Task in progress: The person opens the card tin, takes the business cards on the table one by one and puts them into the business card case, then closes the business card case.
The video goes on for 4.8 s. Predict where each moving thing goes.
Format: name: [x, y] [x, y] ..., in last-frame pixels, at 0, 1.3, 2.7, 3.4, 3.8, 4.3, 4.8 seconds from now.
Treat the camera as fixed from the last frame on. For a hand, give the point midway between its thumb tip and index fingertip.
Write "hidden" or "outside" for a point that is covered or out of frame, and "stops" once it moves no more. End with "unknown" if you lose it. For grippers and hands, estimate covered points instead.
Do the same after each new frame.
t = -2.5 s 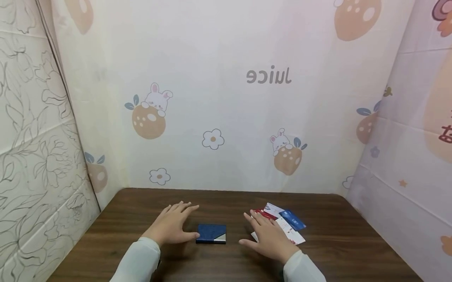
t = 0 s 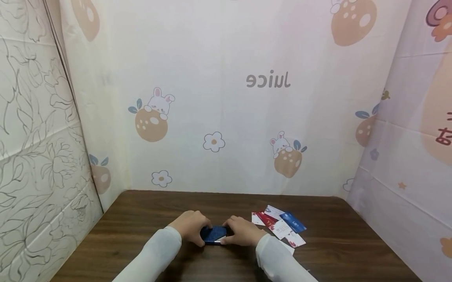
left hand: [214, 239] [209, 221] [208, 218] [207, 223] [206, 227] [208, 232] [207, 231]

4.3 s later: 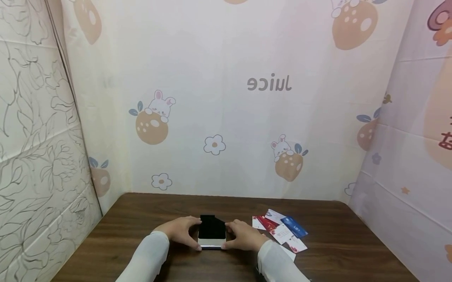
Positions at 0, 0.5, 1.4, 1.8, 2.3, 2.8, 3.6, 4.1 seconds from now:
right hand: [230, 238] [230, 238] [254, 224] [274, 222] [288, 228] [281, 241] [274, 250] [274, 249]

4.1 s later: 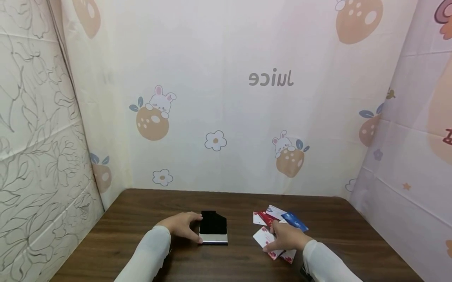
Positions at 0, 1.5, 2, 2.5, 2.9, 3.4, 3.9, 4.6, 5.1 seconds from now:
white business card with red flowers: [267, 242] [258, 226] [253, 221] [240, 215] [230, 211] [219, 212] [213, 220] [213, 226] [212, 229]
right hand: [275, 244] [267, 222] [262, 215] [249, 210] [238, 205] [227, 208] [221, 214] [221, 222] [221, 230]

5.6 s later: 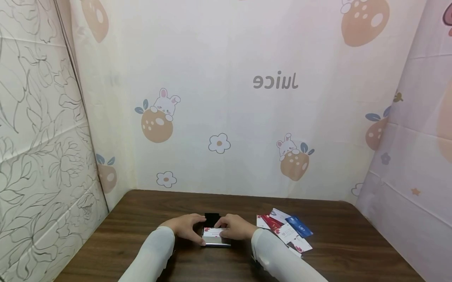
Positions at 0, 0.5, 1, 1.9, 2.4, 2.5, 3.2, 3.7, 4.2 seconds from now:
right hand: [224, 234] [225, 237] [228, 239] [264, 226] [283, 234] [284, 236] [277, 244] [277, 242] [277, 240]

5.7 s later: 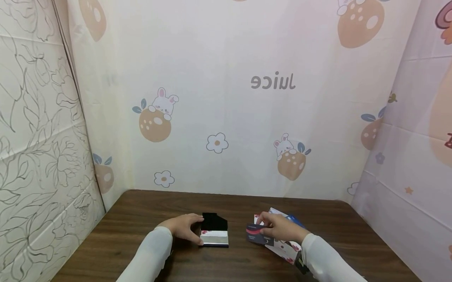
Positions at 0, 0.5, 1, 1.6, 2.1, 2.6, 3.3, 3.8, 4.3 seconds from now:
dark business card with red stripe: [260, 235] [255, 229] [242, 223] [228, 218] [218, 220] [214, 222] [214, 227] stops
right hand: [266, 230] [261, 224] [252, 219] [239, 213] [229, 214] [223, 218] [223, 223] [223, 225] [223, 229]

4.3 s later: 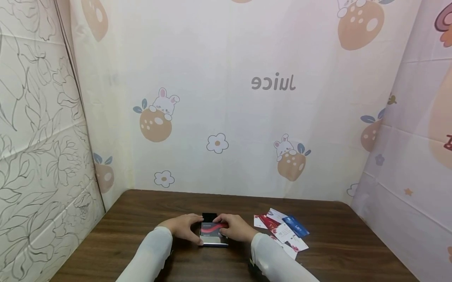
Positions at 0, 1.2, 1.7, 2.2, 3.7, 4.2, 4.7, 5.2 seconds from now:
right hand: [223, 230] [223, 235] [225, 235] [227, 234] [280, 218] [300, 219] [306, 231] [306, 235]

